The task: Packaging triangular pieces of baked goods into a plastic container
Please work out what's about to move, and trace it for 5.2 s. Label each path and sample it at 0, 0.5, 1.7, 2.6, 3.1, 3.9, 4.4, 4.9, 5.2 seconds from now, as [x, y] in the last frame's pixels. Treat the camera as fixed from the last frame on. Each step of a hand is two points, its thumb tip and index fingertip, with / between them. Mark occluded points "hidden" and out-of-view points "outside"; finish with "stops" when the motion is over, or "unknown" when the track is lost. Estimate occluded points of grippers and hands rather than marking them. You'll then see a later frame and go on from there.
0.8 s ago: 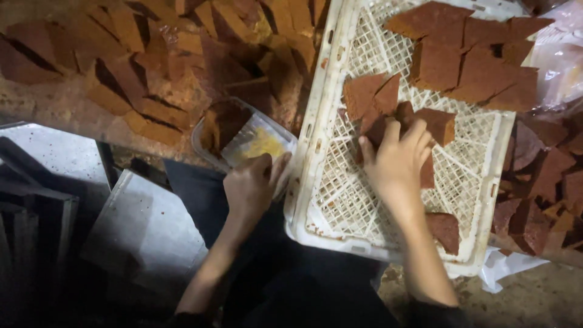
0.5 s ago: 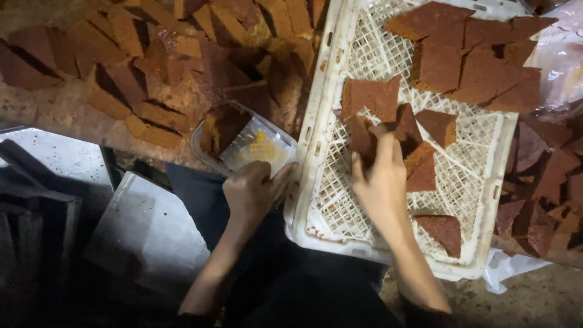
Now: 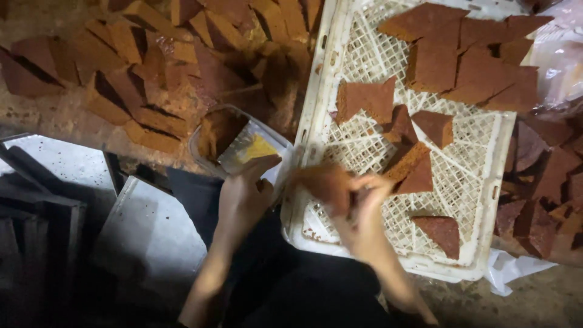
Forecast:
triangular brown cake piece: [323, 185] [322, 161] hidden hidden hidden hidden hidden hidden hidden
triangular brown cake piece: [405, 162] [405, 162] [360, 168] [325, 176] hidden hidden hidden hidden hidden
triangular brown cake piece: [401, 126] [401, 126] [401, 126] [401, 126] [398, 129] [326, 174] [288, 179] [305, 178] [335, 218]
clear plastic wrapper with yellow logo: [258, 153] [317, 189] hidden hidden hidden hidden hidden hidden hidden
clear plastic wrapper with yellow logo: hidden [257, 157] [258, 152] [325, 194] hidden hidden hidden hidden hidden
clear plastic wrapper with yellow logo: hidden hidden hidden [259, 156] [259, 156] [256, 151] [248, 144] [288, 163] [313, 247]
left hand: [268, 181]/[281, 159] [336, 220]/[346, 210] [272, 172]/[266, 179] [331, 233]/[349, 216] [289, 179]/[272, 191] [268, 173]/[271, 168] [280, 178]/[278, 153] [310, 222]/[312, 222] [316, 252]/[317, 238]
right hand: [323, 207]/[350, 180] [356, 193]/[343, 167] [371, 178]/[375, 158] [344, 190]/[339, 179] [380, 148]/[391, 123] [338, 195]/[351, 170] [300, 205]/[295, 178] [328, 207]/[341, 193] [362, 215]/[322, 193]

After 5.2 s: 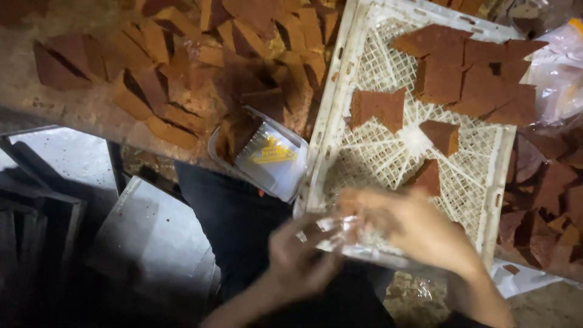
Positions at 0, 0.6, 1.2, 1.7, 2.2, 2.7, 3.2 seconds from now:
triangular brown cake piece: [365, 106] [365, 118] [325, 179] [312, 167] [312, 164] hidden hidden
triangular brown cake piece: [393, 109] [393, 109] [393, 109] [393, 109] [393, 109] [393, 109] [400, 153]
clear plastic wrapper with yellow logo: [271, 155] [271, 155] [277, 144] [280, 139] [297, 131] hidden hidden
left hand: [336, 240]/[338, 226] [279, 166]/[277, 171] [281, 170]/[286, 157] [291, 171]/[297, 143] [319, 176]/[329, 154] [299, 169]/[295, 159] [286, 167]/[281, 169]
right hand: [379, 208]/[343, 183] [368, 128]/[373, 100] [335, 194]/[354, 174] [309, 189]/[316, 169] [335, 192]/[330, 183] [434, 144]/[479, 106] [393, 174]/[409, 150]

